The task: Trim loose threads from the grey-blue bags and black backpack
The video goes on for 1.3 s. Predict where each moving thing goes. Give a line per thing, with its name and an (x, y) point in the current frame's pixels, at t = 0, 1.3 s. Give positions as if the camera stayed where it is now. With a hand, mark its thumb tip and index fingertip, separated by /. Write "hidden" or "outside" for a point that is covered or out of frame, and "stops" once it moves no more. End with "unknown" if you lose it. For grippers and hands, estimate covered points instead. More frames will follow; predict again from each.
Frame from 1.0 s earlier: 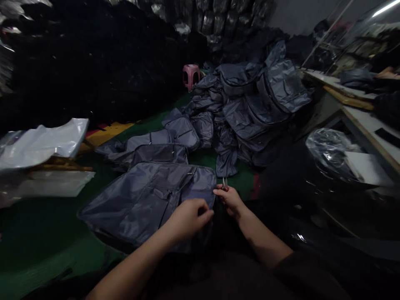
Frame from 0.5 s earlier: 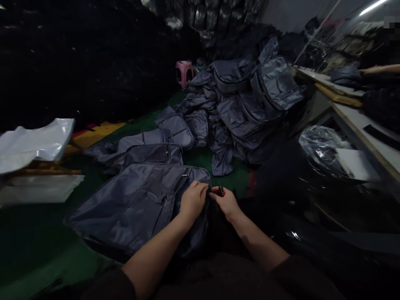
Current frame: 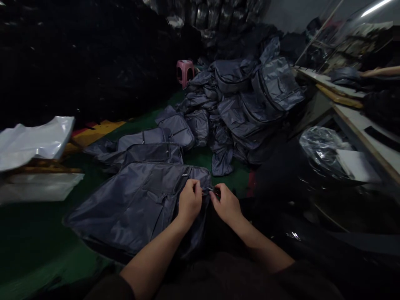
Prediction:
black backpack with grey-blue lining: (143, 207) (150, 225)
small thread snips: (215, 192) (211, 183)
left hand: (199, 184)/(200, 185) (134, 212)/(144, 201)
right hand: (212, 193)/(214, 189) (205, 183)/(201, 175)

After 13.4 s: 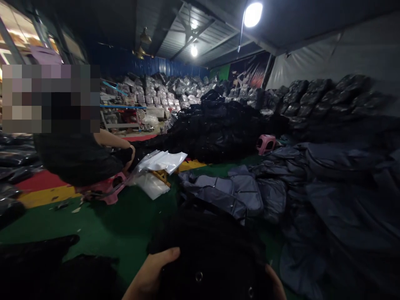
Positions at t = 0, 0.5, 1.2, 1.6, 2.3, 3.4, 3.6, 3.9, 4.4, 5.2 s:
black backpack with grey-blue lining: hidden (210, 258) (206, 269) (200, 280) (200, 282) (197, 294) (201, 297) (204, 297) (203, 299) (196, 290)
small thread snips: hidden hidden (284, 270) (221, 244) (223, 237) (215, 245) (219, 246) (218, 262) (212, 265) (223, 281)

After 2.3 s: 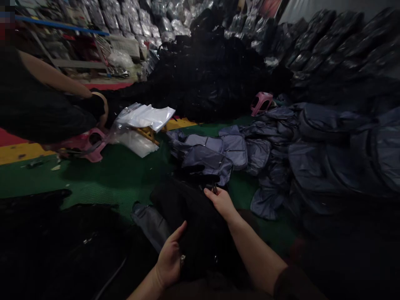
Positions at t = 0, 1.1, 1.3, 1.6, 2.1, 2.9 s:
black backpack with grey-blue lining: (191, 227) (188, 235) (192, 237) (194, 239) (194, 239) (187, 232)
small thread snips: (214, 190) (205, 197) (210, 198) (209, 212) (203, 214) (212, 225)
left hand: (189, 224)/(208, 229) (190, 223)/(195, 222) (190, 220)/(194, 220) (191, 217)/(194, 216) (192, 218)/(195, 216) (154, 211)/(158, 211)
right hand: (205, 190)/(206, 195) (196, 198)/(202, 206) (201, 200)/(203, 201) (209, 216)/(210, 210) (206, 218)/(205, 218) (202, 234)/(207, 227)

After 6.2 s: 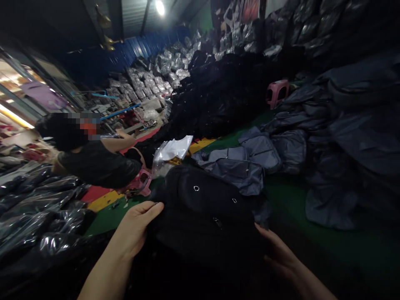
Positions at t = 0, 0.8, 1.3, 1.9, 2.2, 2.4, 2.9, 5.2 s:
black backpack with grey-blue lining: (206, 233) (215, 238) (223, 225) (191, 244) (211, 237) (247, 221) (277, 221) (208, 221)
small thread snips: hidden (303, 240) (324, 229) (264, 185) (291, 152) outside hidden (271, 102)
left hand: (165, 204)/(161, 214) (238, 211)/(234, 216) unknown

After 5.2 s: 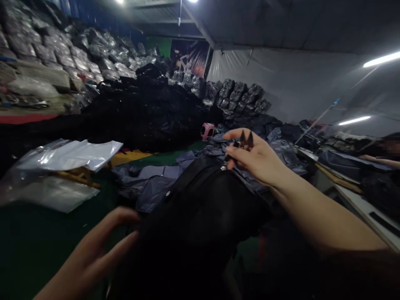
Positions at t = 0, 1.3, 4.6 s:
black backpack with grey-blue lining: (191, 229) (228, 240) hidden
small thread snips: (244, 142) (244, 168) hidden
left hand: (153, 222)/(157, 202) (198, 193)/(186, 192) unknown
right hand: (228, 151)/(225, 141) (230, 175)/(232, 171) (205, 280)/(188, 242)

